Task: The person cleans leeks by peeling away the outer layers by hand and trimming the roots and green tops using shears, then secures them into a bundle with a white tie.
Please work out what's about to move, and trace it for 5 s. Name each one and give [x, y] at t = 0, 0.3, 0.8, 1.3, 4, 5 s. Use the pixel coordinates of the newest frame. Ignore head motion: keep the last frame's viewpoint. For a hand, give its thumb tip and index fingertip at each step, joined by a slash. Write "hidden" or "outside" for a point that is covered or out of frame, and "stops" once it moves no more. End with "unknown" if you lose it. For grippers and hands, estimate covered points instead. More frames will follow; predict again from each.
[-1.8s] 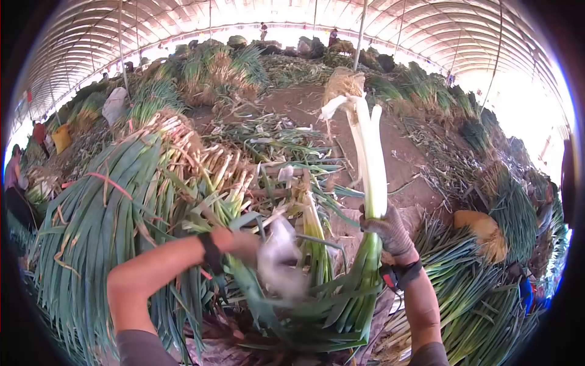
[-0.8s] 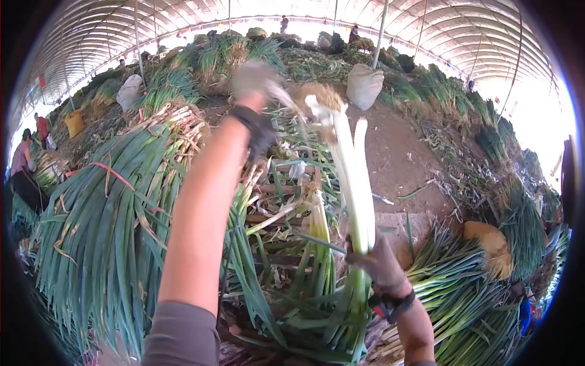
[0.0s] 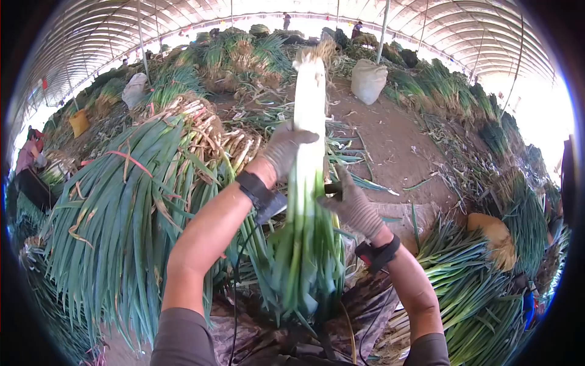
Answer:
bunch of long white leeks: [307, 178] [300, 180] [290, 201] [270, 214] [447, 291] hidden
small bunch of leeks: [327, 221] [327, 221] [327, 221] [327, 221] [327, 221] [336, 235]
left hand: [316, 138]/[318, 128] [313, 155]/[317, 139] [310, 189]/[307, 165] [278, 175]/[277, 163] [312, 252]/[301, 233] [337, 259]/[335, 253]
right hand: [322, 200]/[339, 169] [312, 180]/[313, 175] [296, 219]/[304, 216] [290, 247]/[290, 233] [414, 307]/[417, 305] [392, 237]/[392, 236]

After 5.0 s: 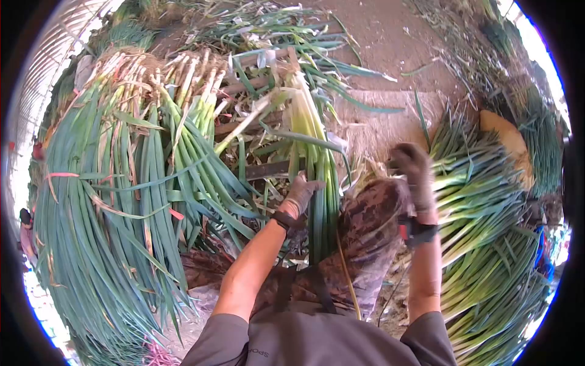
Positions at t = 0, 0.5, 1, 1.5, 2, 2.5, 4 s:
small bunch of leeks: [314, 151] [297, 141] [290, 137] [281, 153] [294, 156] [289, 158] [302, 174]
left hand: [324, 182]/[321, 170] [308, 206]/[310, 187] [262, 77]/[246, 73] [265, 90]/[253, 85] [220, 55]/[213, 35] [194, 40]/[193, 42] [183, 7]/[182, 14]
right hand: [396, 153]/[395, 148] [296, 128]/[295, 128] [285, 143]/[289, 133] [283, 145]/[277, 136] [284, 145]/[294, 143] [277, 152]/[290, 149] [286, 184]/[289, 186]

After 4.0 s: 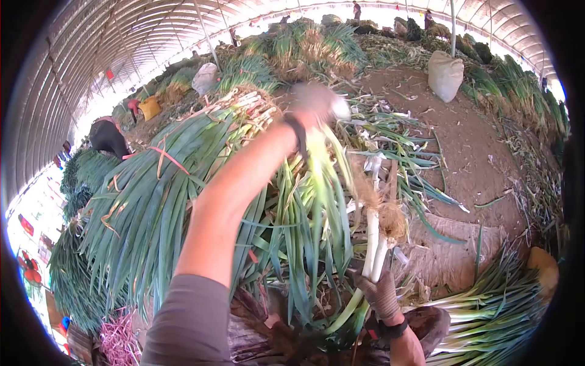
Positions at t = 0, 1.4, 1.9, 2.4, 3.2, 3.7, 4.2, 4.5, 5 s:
small bunch of leeks: [370, 274] [368, 239] [450, 309] [478, 334] hidden hidden hidden hidden hidden
single leek: hidden hidden hidden hidden [330, 220] [332, 225] [379, 212] [443, 212] [346, 253]
left hand: [340, 107]/[336, 111] [381, 245]/[384, 238] unknown
right hand: [359, 277]/[359, 280] [419, 219]/[440, 191] unknown

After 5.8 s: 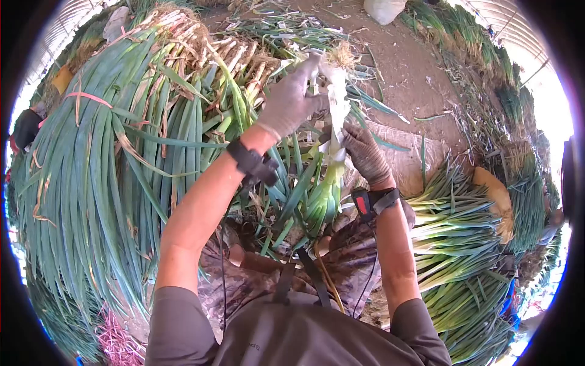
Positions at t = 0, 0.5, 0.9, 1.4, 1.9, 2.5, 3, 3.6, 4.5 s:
single leek: [336, 160] [336, 165] [338, 149] [303, 158] [295, 163] [274, 180] [271, 178] [283, 184] [270, 176]
left hand: [335, 98]/[318, 70] [232, 35]/[227, 33] [334, 191]/[332, 173] [299, 187]/[297, 174] [294, 187]/[289, 175] [275, 197]/[273, 187] [274, 187]/[271, 184] [288, 188]/[279, 185] [265, 186]/[287, 186]
right hand: [337, 129]/[327, 134] [339, 129]/[329, 134] [349, 105]/[337, 109] [400, 111]/[395, 114] [315, 144]/[323, 144] [406, 116]/[400, 116] [322, 180]/[322, 180] [316, 255]/[321, 252] [310, 275]/[311, 253]

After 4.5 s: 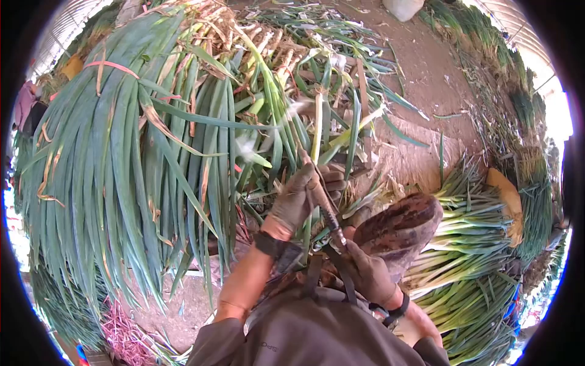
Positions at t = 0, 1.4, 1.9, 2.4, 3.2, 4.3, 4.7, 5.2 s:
single leek: [269, 82] [269, 82] [273, 75] [294, 94] [315, 137] [316, 117] [321, 122] [341, 143]
metal shears: [320, 194] [334, 180] [332, 129] [340, 156] [329, 186] [327, 110] [327, 103] [354, 150]
left hand: [312, 167]/[329, 170] [318, 192]/[304, 178] [315, 154]/[293, 141] [298, 121]/[289, 115] [305, 181]/[289, 158] [303, 178]/[297, 152] [309, 180]/[302, 153] [336, 193]/[327, 166]
right hand: [349, 262]/[350, 240] [334, 201]/[342, 191] [336, 146]/[340, 142] [340, 180]/[341, 172] [333, 212]/[339, 203] [328, 127]/[334, 125] [328, 117]/[333, 119] [349, 165]/[354, 161]

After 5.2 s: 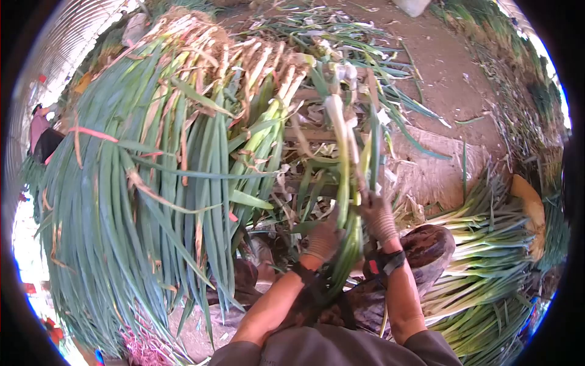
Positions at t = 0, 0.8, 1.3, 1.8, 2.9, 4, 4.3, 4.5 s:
single leek: [271, 117] [286, 152] [325, 204] [320, 202] [321, 204] [341, 197] stops
single leek: hidden hidden [287, 149] [287, 149] [287, 149] [304, 166] [315, 187] [314, 188]
metal shears: [362, 188] [342, 203] [350, 246] [339, 238] [331, 144] [338, 208] [340, 249] [336, 243]
left hand: [344, 233]/[334, 204] [285, 180]/[278, 171] [327, 236]/[314, 225] [322, 229]/[312, 219] [318, 231]/[309, 221] [308, 197]/[293, 186] [319, 215]/[306, 211] [313, 209]/[305, 208]
right hand: [355, 207]/[363, 200] [342, 233]/[346, 221] [351, 278]/[359, 260] [343, 266]/[350, 255] [332, 161]/[341, 159] [339, 242]/[345, 226] [344, 274]/[352, 263] [341, 267]/[349, 258]

